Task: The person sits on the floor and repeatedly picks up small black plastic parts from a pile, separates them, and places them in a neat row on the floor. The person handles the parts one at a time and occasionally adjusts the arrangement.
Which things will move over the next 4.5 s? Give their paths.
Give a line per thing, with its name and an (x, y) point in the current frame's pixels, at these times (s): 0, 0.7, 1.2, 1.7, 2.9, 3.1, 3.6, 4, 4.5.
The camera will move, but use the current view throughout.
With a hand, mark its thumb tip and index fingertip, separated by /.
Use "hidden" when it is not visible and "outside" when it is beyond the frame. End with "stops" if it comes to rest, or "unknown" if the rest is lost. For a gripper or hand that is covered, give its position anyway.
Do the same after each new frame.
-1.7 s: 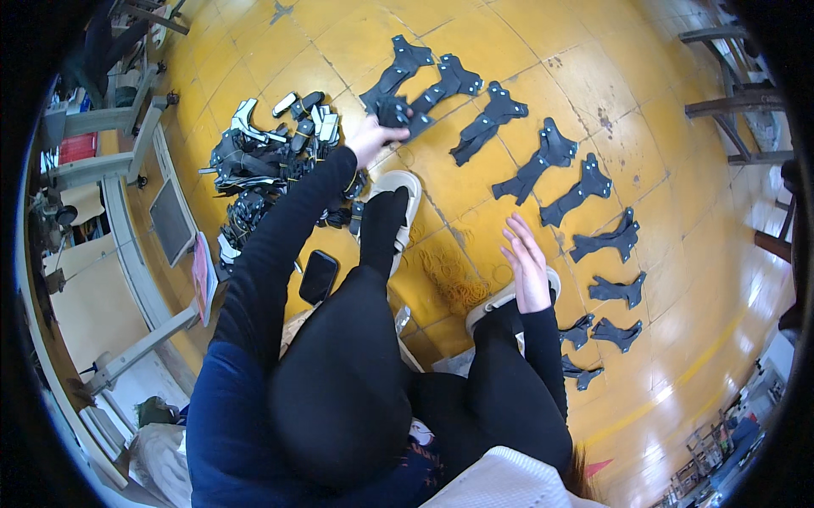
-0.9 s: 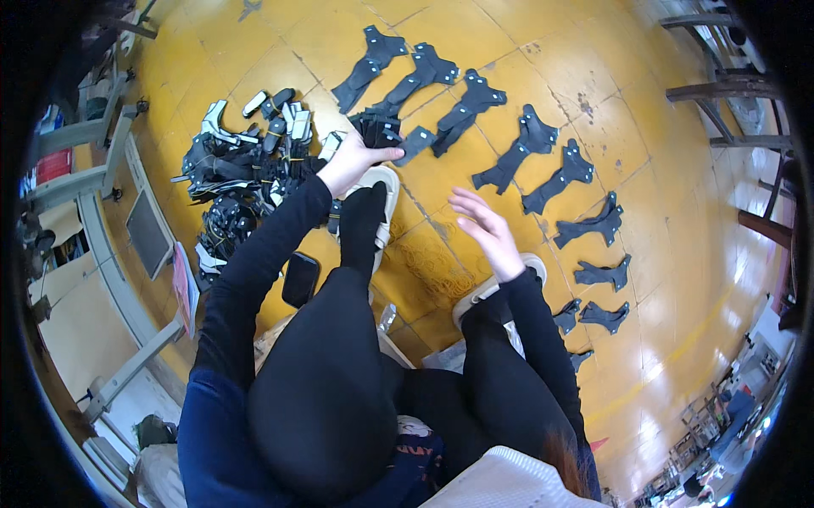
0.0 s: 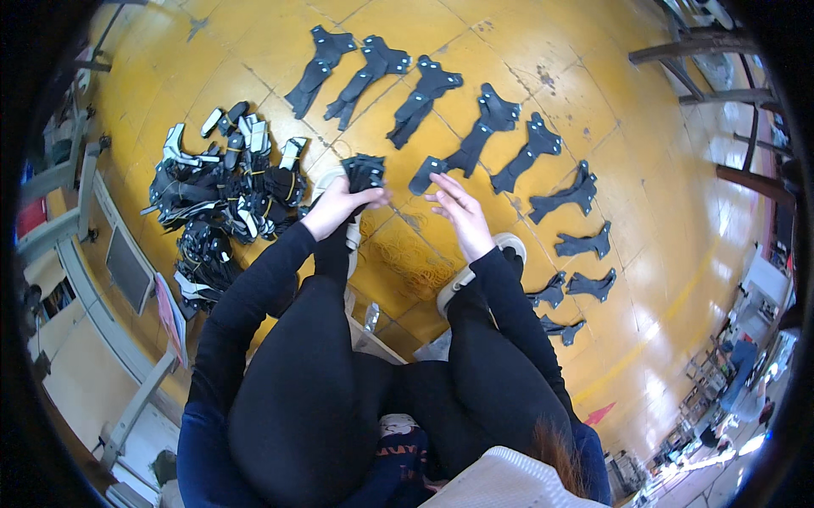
stack of small black pieces: (364, 174) (355, 202) (411, 170) (405, 178) (419, 215) (423, 218) (419, 198) (406, 185) (418, 205)
small black tab piece: (427, 175) (516, 171) stops
small black tab piece: hidden hidden (430, 197) (443, 193) (516, 220) (513, 214) (468, 157) (475, 140) (475, 140)
left hand: (381, 197)/(382, 184) (368, 210)/(365, 211) (423, 181)/(433, 174) (414, 191)/(422, 185) (422, 223)/(430, 220) (427, 233)/(436, 224) (424, 207)/(434, 203) (418, 197)/(423, 188) (430, 220)/(433, 218)
right hand: (441, 198)/(434, 181) (501, 197)/(507, 182) (488, 196)/(481, 185) (470, 210)/(460, 196) (495, 239)/(512, 221) (498, 240)/(512, 223) (481, 173)/(478, 161) (468, 184)/(457, 170) (482, 214)/(469, 199)

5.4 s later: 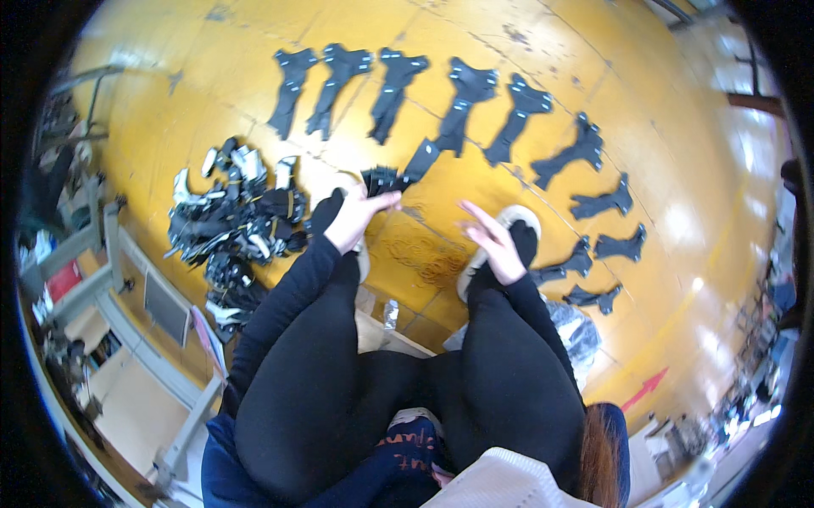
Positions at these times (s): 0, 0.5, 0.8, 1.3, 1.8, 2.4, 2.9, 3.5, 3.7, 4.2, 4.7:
stack of small black pieces: (382, 182) (361, 204) (334, 234) (484, 184) (520, 184) (506, 198) (523, 256) (519, 201) (526, 201) (523, 205) (521, 213)
small black tab piece: (421, 160) (507, 211) (505, 199) (555, 153) (565, 157) stops
small black tab piece: hidden hidden hidden hidden hidden (530, 228) (528, 224) (618, 244) stops
small black tab piece: hidden hidden hidden hidden hidden (518, 215) (532, 284) (540, 234) (548, 234) (544, 234) (541, 243)
left hand: (394, 193)/(396, 190) (368, 209)/(380, 203) (332, 244)/(346, 239) (490, 194)/(492, 184) (528, 194)/(530, 183) (512, 202)/(516, 201) (528, 262)/(532, 255) (536, 223)/(535, 209) (542, 223)/(540, 210) (537, 215)/(538, 213) (536, 228)/(538, 223)
right hand: (469, 233)/(464, 206) (501, 220)/(501, 208) (500, 209)/(503, 203) (555, 162)/(557, 154) (559, 216)/(552, 202) (492, 245)/(498, 225) (513, 234)/(523, 216) (609, 250)/(609, 244) (580, 249)/(573, 239) (550, 233)/(554, 219) (549, 233)/(551, 228)

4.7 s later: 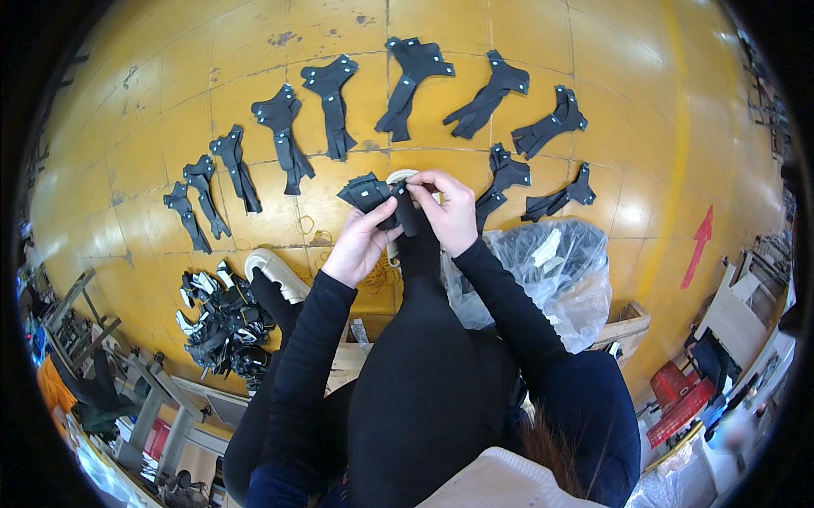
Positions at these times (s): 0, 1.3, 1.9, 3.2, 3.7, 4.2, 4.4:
stack of small black pieces: (366, 196) (341, 179) (357, 192) (398, 193) (378, 186) (376, 177) (381, 176)
small black tab piece: (406, 208) (379, 184) (505, 178) stops
left hand: (390, 198)/(397, 188) (370, 181)/(370, 172) (353, 188)/(375, 179) (390, 186)/(413, 181) (391, 186)/(403, 175) (386, 184)/(398, 182) (397, 188)/(401, 180)
right hand: (416, 188)/(414, 182) (398, 189)/(390, 178) (516, 190)/(520, 179) (413, 211)/(416, 190) (423, 186)/(425, 180) (423, 186)/(430, 184) (433, 174)/(435, 170)

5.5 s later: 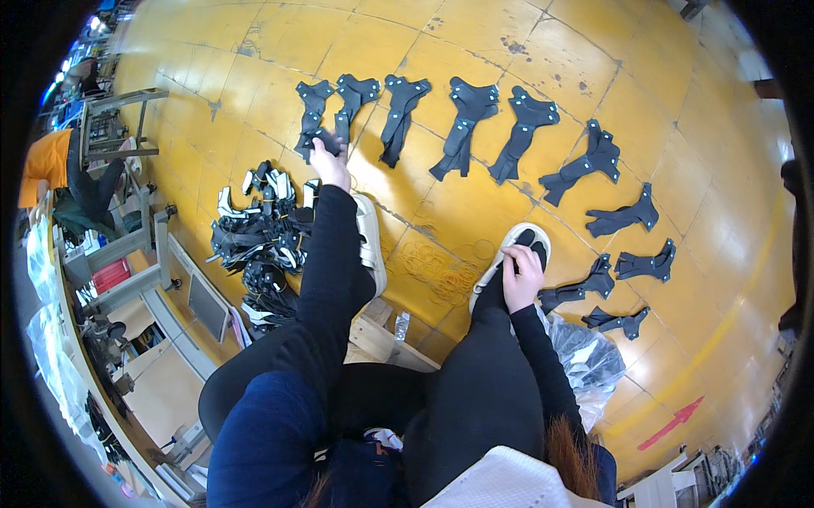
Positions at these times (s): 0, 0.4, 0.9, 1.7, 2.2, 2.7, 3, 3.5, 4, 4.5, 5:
stack of small black pieces: (327, 144) (450, 167) (461, 179) (474, 166) (491, 194) (491, 192) (487, 196) (500, 206) (504, 209) (500, 215) (497, 199)
small black tab piece: hidden hidden (501, 195) (519, 181) (587, 212) (622, 253) (618, 271) (641, 262) stops
small black tab piece: hidden hidden hidden hidden hidden hidden hidden hidden (531, 221) (532, 227) (614, 212)
left hand: (312, 137)/(321, 131) (456, 164)/(464, 157) (481, 197)/(477, 186) (495, 185)/(492, 175) (487, 192)/(503, 193) (488, 192)/(499, 192) (488, 197)/(496, 195) (503, 207)/(504, 206) (515, 214)/(517, 214) (510, 216)/(512, 213) (504, 205)/(507, 201)
right hand: (509, 254)/(507, 250) (494, 192)/(500, 178) (512, 227)/(515, 221) (505, 236)/(512, 216) (573, 220)/(582, 211) (613, 259)/(621, 253) (607, 281)/(614, 275) (622, 263)/(626, 258) (537, 244)/(538, 225) (538, 249)/(536, 232) (615, 221)/(618, 213)

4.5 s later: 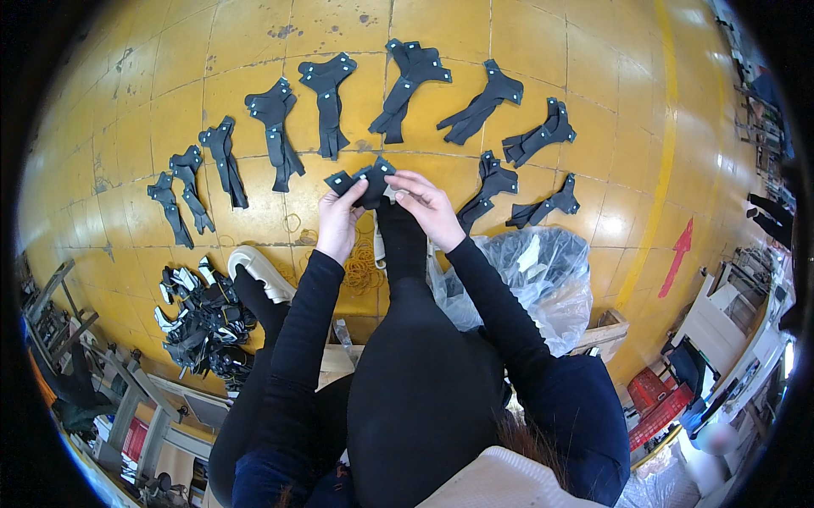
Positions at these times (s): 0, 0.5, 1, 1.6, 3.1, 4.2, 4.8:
stack of small black pieces: (350, 187) (337, 175) hidden hidden hidden hidden hidden
small black tab piece: (378, 180) (472, 108) (475, 110) (475, 110) hidden hidden hidden
small black tab piece: hidden (358, 177) (375, 170) (468, 110) stops
small black tab piece: hidden hidden (343, 179) (365, 178) (358, 118) (222, 183) (222, 178)
left hand: (359, 182)/(361, 177) (345, 177)/(348, 171) (353, 180)/(357, 168) (362, 192)/(357, 179) (382, 199)/(394, 198) (234, 189)/(233, 189) (204, 200)/(182, 210)
right hand: (400, 195)/(390, 180) (479, 115)/(478, 107) (397, 175)/(386, 167) (439, 148)/(435, 140) (378, 120)/(370, 117) (372, 182)/(363, 174) (378, 198)/(369, 195)

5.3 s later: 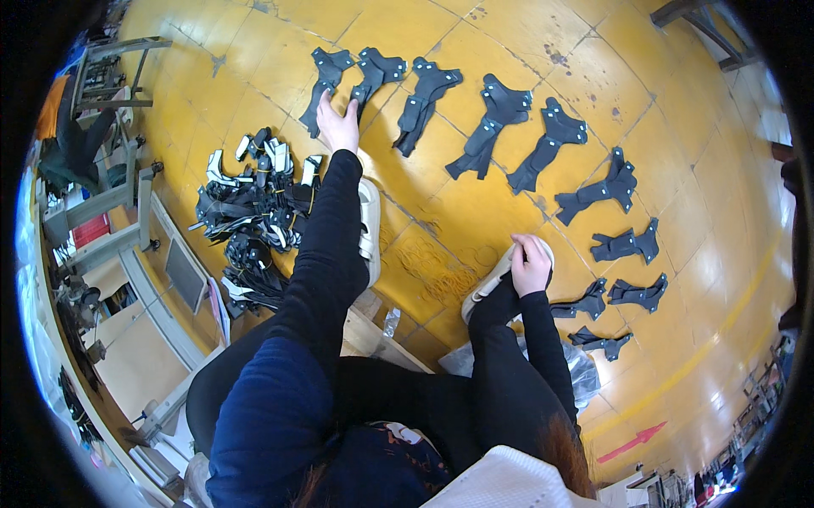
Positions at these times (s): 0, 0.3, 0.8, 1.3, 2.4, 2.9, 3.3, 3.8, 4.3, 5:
left hand: (350, 102)/(324, 92) (329, 102)/(315, 93) (398, 92)/(384, 79) (475, 149)/(478, 134) (347, 261)/(345, 269) (334, 261)/(311, 266) (357, 256)/(353, 245) (378, 236)/(378, 224) (375, 231)/(373, 228) (365, 223)/(364, 220)
right hand: (520, 245)/(516, 237) (522, 244)/(519, 238) (522, 242)/(519, 238) (527, 198)/(533, 176) (619, 277)/(637, 283) (580, 336)/(591, 336) (552, 304)/(565, 291) (548, 271)/(571, 256) (519, 250)/(546, 222) (561, 300)/(564, 287)

